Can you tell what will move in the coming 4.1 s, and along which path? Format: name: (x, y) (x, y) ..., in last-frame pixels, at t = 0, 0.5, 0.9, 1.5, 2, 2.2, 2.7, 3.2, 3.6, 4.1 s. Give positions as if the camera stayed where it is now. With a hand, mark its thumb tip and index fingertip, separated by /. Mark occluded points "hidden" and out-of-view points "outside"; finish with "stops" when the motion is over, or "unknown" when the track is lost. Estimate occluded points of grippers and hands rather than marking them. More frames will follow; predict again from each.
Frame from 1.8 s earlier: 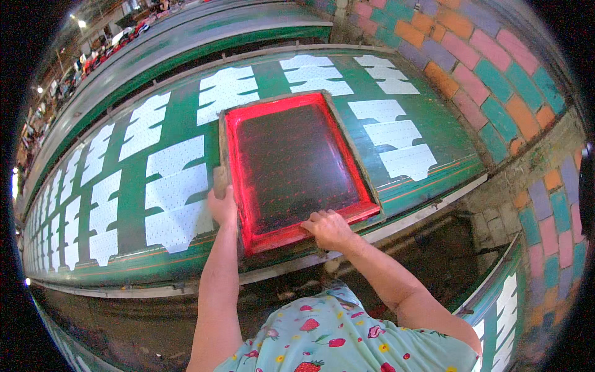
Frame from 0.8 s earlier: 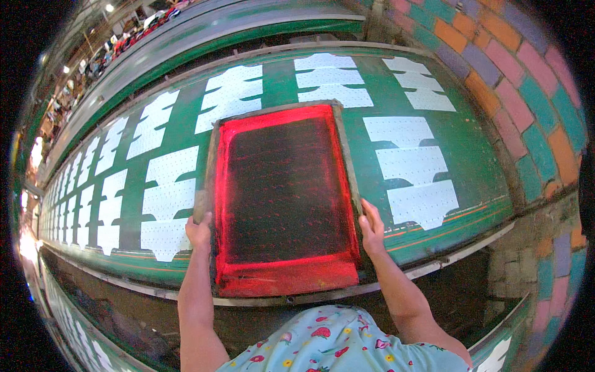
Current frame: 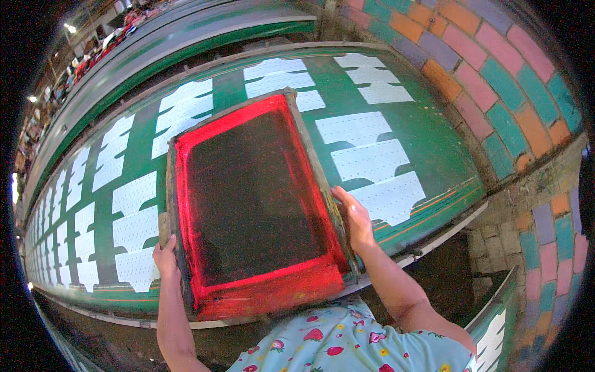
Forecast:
wooden screen-printing frame with red-edged mesh: (255, 200) (348, 175) (379, 168) (369, 174) (373, 172) (372, 174) (372, 171) (367, 170) (364, 170) (369, 175)
long red ink-stained squeegee: (271, 295) (370, 255) (403, 244) (404, 243) (405, 231) (408, 236) (377, 172) (352, 112) (348, 110) (376, 159)
left hand: (173, 236)/(170, 234) (266, 209)/(256, 210) (307, 202)/(297, 201) (313, 200)/(300, 203) (317, 192)/(303, 193) (314, 195)/(302, 192) (311, 201)/(301, 198) (307, 210)/(299, 207) (302, 212)/(298, 215) (301, 200)/(300, 208)
right hand: (352, 206)/(338, 189) (414, 177)/(407, 166) (436, 176)/(430, 164) (419, 249)/(409, 240) (415, 232)/(403, 228) (414, 241)/(401, 231) (381, 175)/(371, 168) (351, 114)/(343, 112) (349, 111)/(342, 109) (380, 163)/(372, 161)

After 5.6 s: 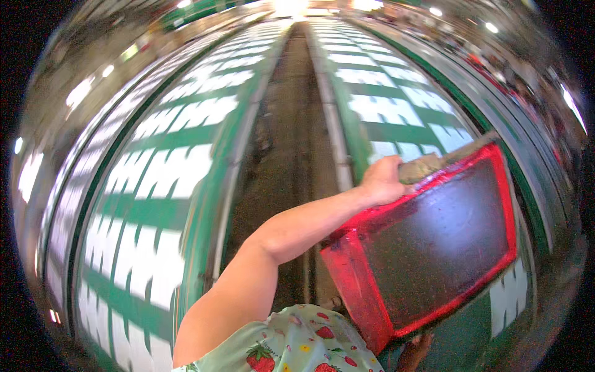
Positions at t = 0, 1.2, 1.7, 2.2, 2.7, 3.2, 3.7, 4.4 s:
wooden screen-printing frame with red-edged mesh: (432, 237) (134, 368) (144, 366) (151, 360) (152, 362) (149, 368) (150, 369) (149, 364)
long red ink-stained squeegee: (358, 293) outside outside outside outside outside (158, 369) (109, 332)
left hand: (412, 190)/(398, 171) outside outside outside outside outside outside outside
right hand: (426, 330)/(421, 324) (150, 328)/(150, 326) (157, 325)/(158, 326) (180, 352)/(165, 342) outside outside (160, 367)/(154, 370) (111, 332)/(110, 334)

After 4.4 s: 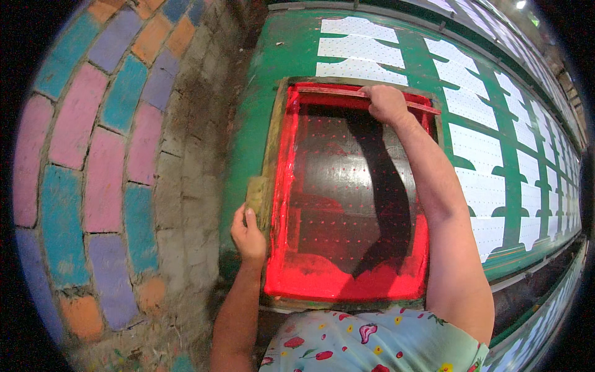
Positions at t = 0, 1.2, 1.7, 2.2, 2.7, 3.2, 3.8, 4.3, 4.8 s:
wooden screen-printing frame with red-edged mesh: (353, 188) (357, 196) (365, 198) (360, 195) (382, 200) (405, 183) (478, 201) (464, 193) (470, 199)
long red ink-stained squeegee: (370, 97) (353, 291) (352, 290) (348, 293) (374, 303) (395, 309) (467, 284) (475, 283) (477, 270)
left hand: (248, 209)/(248, 201) (271, 190)/(258, 185) (257, 193)/(248, 189) (256, 199)/(247, 193) (256, 190)/(247, 181) (248, 190)/(237, 179) (407, 209)/(400, 200) (419, 212)/(412, 204) (420, 207)/(408, 203)
right hand: (373, 103)/(364, 95) (343, 298)/(348, 281) (425, 272)/(426, 261) (423, 270)/(421, 263) (445, 262)/(449, 248) (455, 247)/(444, 234) (504, 238)/(500, 231) (493, 265)/(503, 251) (476, 276)/(474, 266)

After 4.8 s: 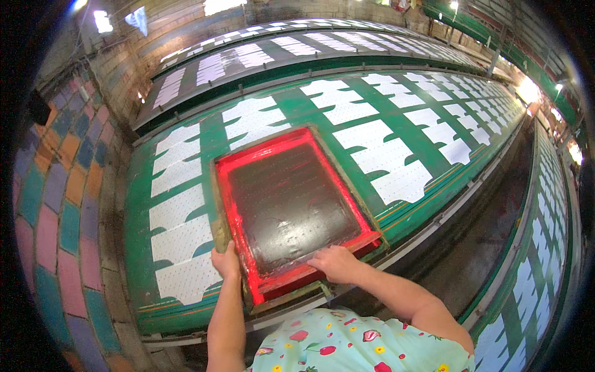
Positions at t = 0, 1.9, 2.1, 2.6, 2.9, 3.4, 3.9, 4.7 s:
wooden screen-printing frame with red-edged mesh: (289, 209) (285, 211) (286, 209) (289, 208) (290, 210) (340, 178) (382, 165) (386, 170)
long red ink-stained squeegee: (321, 263) (276, 162) (291, 196) (322, 270) (312, 276) (373, 243) (417, 222) (428, 208)
left hand: (231, 242)/(225, 243) (219, 254)/(226, 261) (217, 245)/(224, 254) (238, 242)/(228, 242) (229, 234)/(221, 234) (278, 208)/(268, 205) (336, 198)/(326, 197) (347, 194)/(337, 194)
right hand: (327, 268)/(315, 262) (279, 162)/(274, 163) (299, 199)/(290, 198) (325, 278)/(315, 267) (351, 250)/(353, 233) (404, 205)/(406, 196) (437, 190)/(437, 182) (438, 210)/(430, 203)

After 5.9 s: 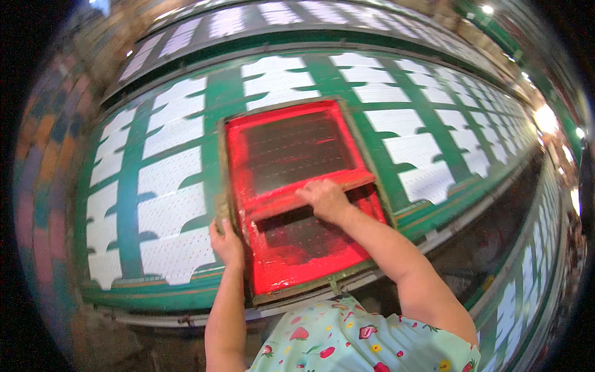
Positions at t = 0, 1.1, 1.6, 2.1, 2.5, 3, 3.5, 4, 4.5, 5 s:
wooden screen-printing frame with red-edged mesh: (299, 193) (295, 189) (297, 182) (304, 188) (320, 181) (395, 160) (420, 157) (410, 162) (419, 164) (417, 161)
long red ink-stained squeegee: (311, 195) (293, 126) (328, 229) (334, 266) (339, 259) (417, 229) (439, 223) (444, 211) (444, 213) (427, 170)
left hand: (225, 219)/(217, 216) (220, 225)/(218, 225) (229, 214)/(223, 221) (237, 213)/(227, 213) (237, 192)/(224, 188) (338, 185)/(326, 181) (374, 181)/(363, 178) (371, 181)/(360, 179) (377, 173)/(362, 172) (373, 178)/(360, 177)
right hand: (313, 200)/(302, 192) (298, 129)/(290, 129) (334, 232)/(320, 228) (335, 281)/(333, 261) (390, 223)/(394, 210) (443, 196)/(443, 188) (458, 202)/(460, 189) (450, 215)/(445, 207) (449, 216)/(441, 211) (428, 174)/(421, 168)

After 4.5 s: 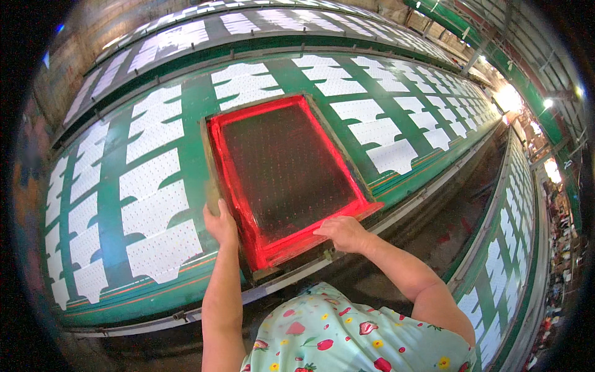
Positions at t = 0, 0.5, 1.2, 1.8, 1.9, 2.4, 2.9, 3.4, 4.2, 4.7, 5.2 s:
wooden screen-printing frame with red-edged mesh: (284, 177) (284, 174) (277, 171) (277, 175) (279, 175) (286, 174) (283, 175) (325, 149) (381, 138) (375, 139) (382, 140)
long red ink-stained squeegee: (324, 234) (295, 183) (260, 110) (266, 128) (272, 140) (312, 217) (316, 242) (356, 217) (411, 190) (413, 179) (414, 182)
left hand: (221, 199)/(210, 199) (216, 205)/(208, 205) (202, 221)/(208, 221) (202, 218)/(210, 221) (201, 215)/(210, 221) (208, 200)/(210, 213) (220, 200)/(209, 198) (265, 167)/(253, 165) (344, 162)/(332, 162) (346, 162)/(334, 166) (345, 155)/(333, 155)
right hand: (332, 237)/(317, 232) (298, 187)/(286, 181) (259, 111)/(250, 110) (270, 128)/(261, 130) (277, 141)/(267, 143) (314, 219)/(304, 218) (339, 219)/(340, 202) (386, 182)/(387, 174) (427, 172)/(427, 159) (422, 180)/(414, 175) (421, 181)/(412, 179)

